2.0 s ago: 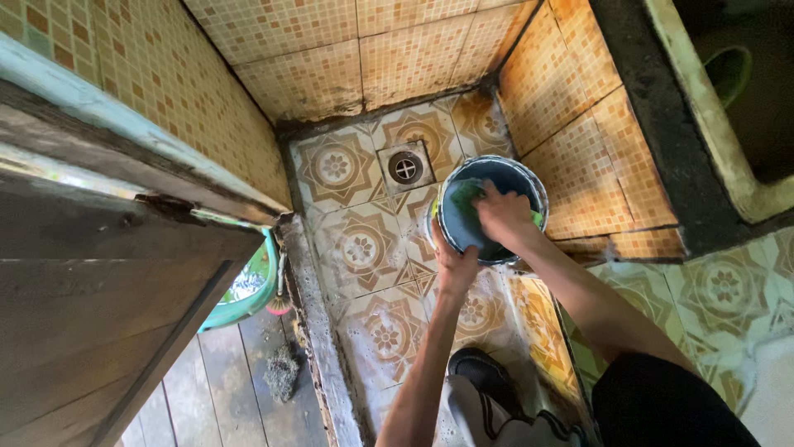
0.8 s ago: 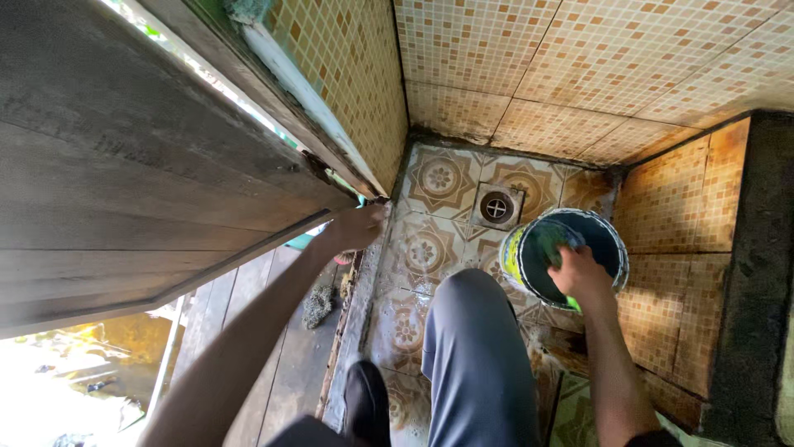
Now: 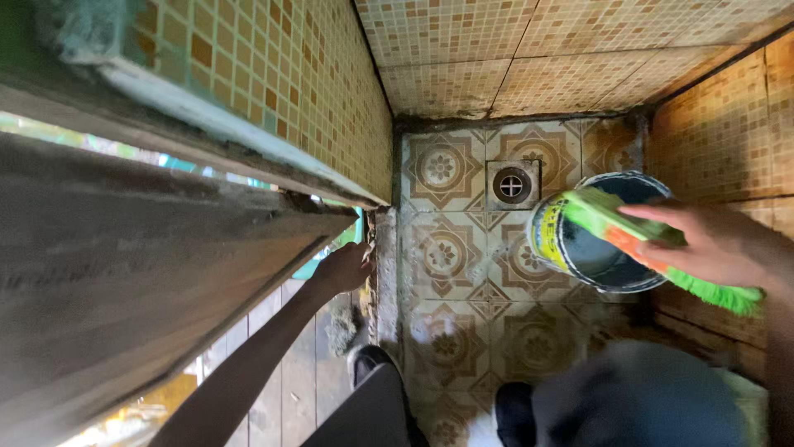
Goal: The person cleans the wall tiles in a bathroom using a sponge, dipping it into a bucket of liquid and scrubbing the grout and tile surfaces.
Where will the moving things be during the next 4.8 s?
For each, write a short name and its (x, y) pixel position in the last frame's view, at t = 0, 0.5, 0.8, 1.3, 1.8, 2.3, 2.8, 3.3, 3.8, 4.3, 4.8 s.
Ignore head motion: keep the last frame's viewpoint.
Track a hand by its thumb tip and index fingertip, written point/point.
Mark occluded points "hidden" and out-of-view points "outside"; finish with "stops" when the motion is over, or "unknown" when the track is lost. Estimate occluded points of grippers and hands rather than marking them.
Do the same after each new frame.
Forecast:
green and orange scrub brush: (651, 246) (402, 216) (408, 175) (408, 190) (409, 194) (408, 188) (408, 175) (409, 165) (407, 168) (411, 204) (410, 246)
left hand: (372, 264)/(366, 251) (366, 213)/(354, 205) (359, 207)/(354, 212) (357, 213)/(354, 225) (357, 204)/(358, 202) (359, 209)/(360, 208) (357, 210)/(358, 209) (357, 213)/(359, 210) (359, 211)/(361, 208) (391, 248)/(386, 228) (388, 245)/(378, 222)
right hand: (629, 255)/(613, 210) (407, 202)/(406, 186) (409, 180)/(408, 157) (406, 189)/(405, 170) (411, 190)/(405, 172) (407, 184)/(410, 163) (410, 173)/(409, 154) (412, 169)/(409, 146) (410, 174)/(408, 153) (412, 204)/(408, 188) (420, 238)/(411, 223)

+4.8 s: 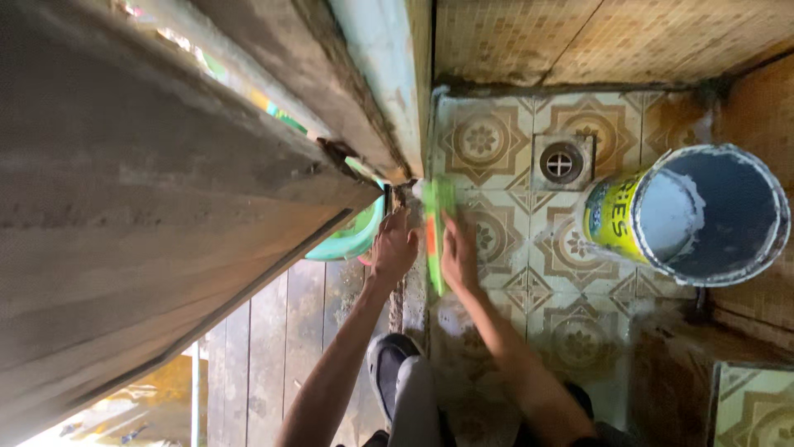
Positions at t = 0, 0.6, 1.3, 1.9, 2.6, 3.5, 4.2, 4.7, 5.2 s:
green and orange scrub brush: (437, 236) (435, 223) (483, 246) (682, 241) (657, 231) outside (460, 1) (457, 6) (463, 19)
left hand: (413, 234)/(404, 209) (420, 241)/(415, 210) (456, 249)/(451, 217) (630, 291)/(660, 252) (484, 167)/(486, 127) (371, 168)/(370, 153) (383, 139)/(375, 134) (389, 137)/(374, 141) (384, 148)/(383, 148)
right hand: (448, 228)/(439, 211) (448, 207)/(441, 192) (506, 234)/(495, 224) (675, 244)/(675, 241) (667, 238)/(683, 188) (442, 50)/outside (444, 53)/outside (444, 63)/(445, 5) (444, 58)/(450, 14)

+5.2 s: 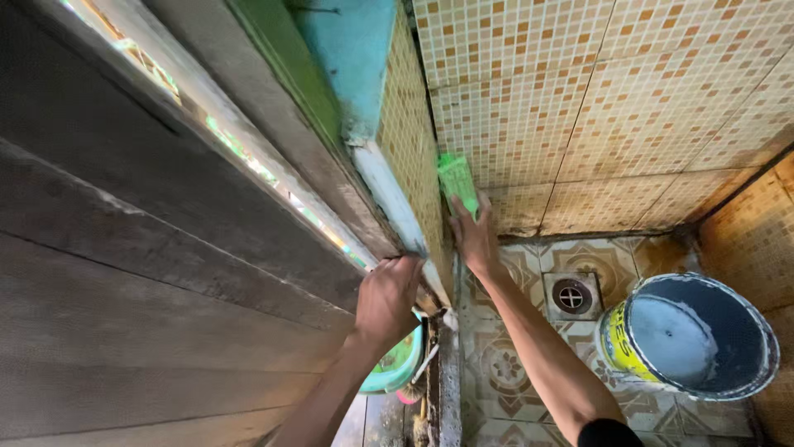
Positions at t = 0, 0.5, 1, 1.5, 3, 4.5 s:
green and orange scrub brush: (459, 189) (454, 199) (448, 174) (461, 242) (449, 208) (456, 179)
right hand: (450, 211)/(450, 188) (446, 218)/(452, 193) (442, 204)/(445, 182) (472, 222)/(452, 223) (451, 219)/(458, 220) (461, 205)/(462, 204)

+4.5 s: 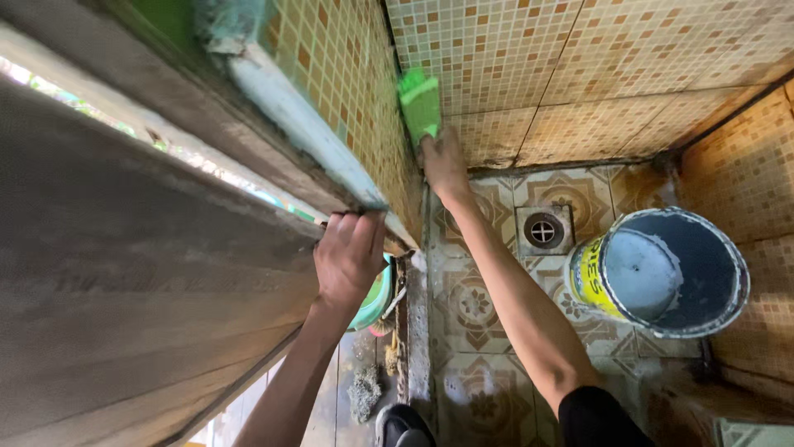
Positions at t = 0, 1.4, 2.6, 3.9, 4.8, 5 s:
green and orange scrub brush: (422, 112) (433, 161) (687, 304) (597, 242) outside (394, 77)
left hand: (381, 220)/(376, 221) (386, 230)/(376, 235) (597, 276)/(564, 249) (564, 250)/(562, 223) (365, 172)/(334, 166) (358, 174)/(326, 168)
right hand: (427, 144)/(430, 142) (436, 178)/(430, 188) (670, 306)/(686, 285) (608, 243)/(618, 212) (393, 34)/outside (391, 86)/(414, 27)

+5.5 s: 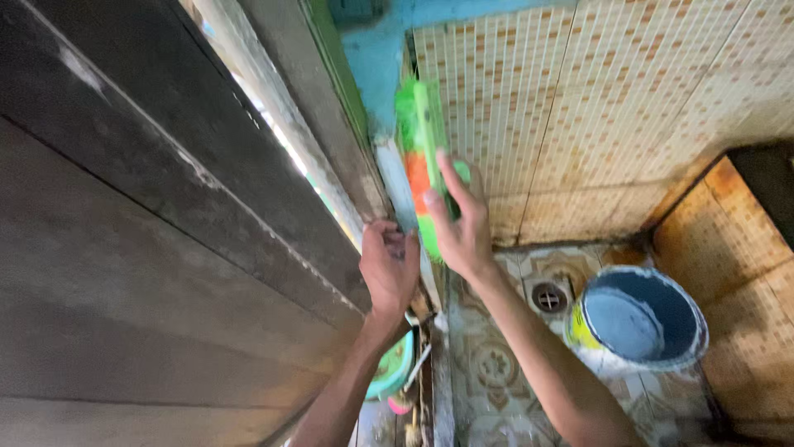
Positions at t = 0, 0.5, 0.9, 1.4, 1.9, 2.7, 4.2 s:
green and orange scrub brush: (426, 168) (434, 119) (436, 125) (443, 134) (435, 152) (445, 144) (426, 84)
left hand: (413, 230)/(393, 222) (408, 231)/(397, 225) (407, 233)/(396, 226) (409, 230)/(396, 222) (409, 227)/(395, 219) (413, 230)/(392, 217) (382, 195)/(383, 170)
right hand: (432, 190)/(442, 148) (432, 156)/(437, 114) (432, 156)/(435, 113) (441, 171)/(436, 120) (430, 195)/(421, 143) (436, 155)/(450, 106) (431, 124)/(426, 94)

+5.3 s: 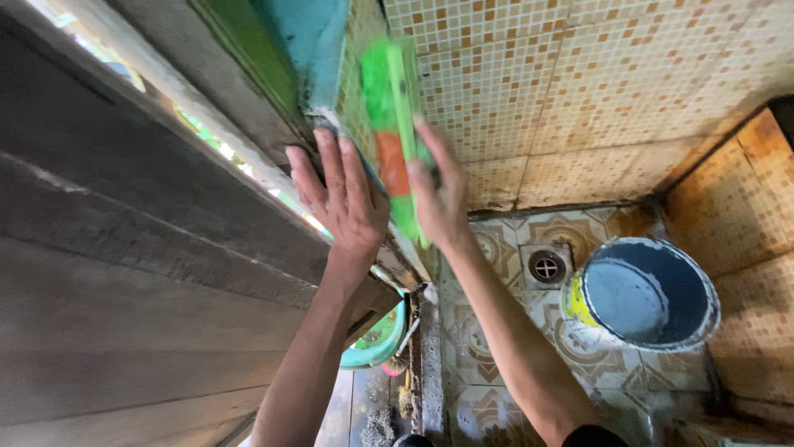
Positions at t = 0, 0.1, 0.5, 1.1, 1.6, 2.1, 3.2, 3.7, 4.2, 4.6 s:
green and orange scrub brush: (398, 139) (402, 129) (392, 121) (397, 128) (412, 132) (418, 158) (427, 196) (430, 193) (428, 226) (435, 250)
left hand: (353, 162)/(344, 138) (357, 167)/(351, 138) (360, 170)/(349, 146) (360, 169)/(346, 142) (353, 166)/(345, 143) (357, 167)/(347, 138) (386, 179)/(386, 150) (395, 205)/(401, 173) (392, 236)/(393, 199) (390, 234)/(399, 195)
right hand: (416, 164)/(420, 125) (420, 156)/(427, 115) (395, 175)/(410, 127) (391, 177)/(417, 131) (423, 145)/(430, 114) (428, 172)/(436, 142) (431, 200)/(440, 174) (433, 206)/(449, 179) (424, 242)/(441, 216) (432, 246)/(444, 225)

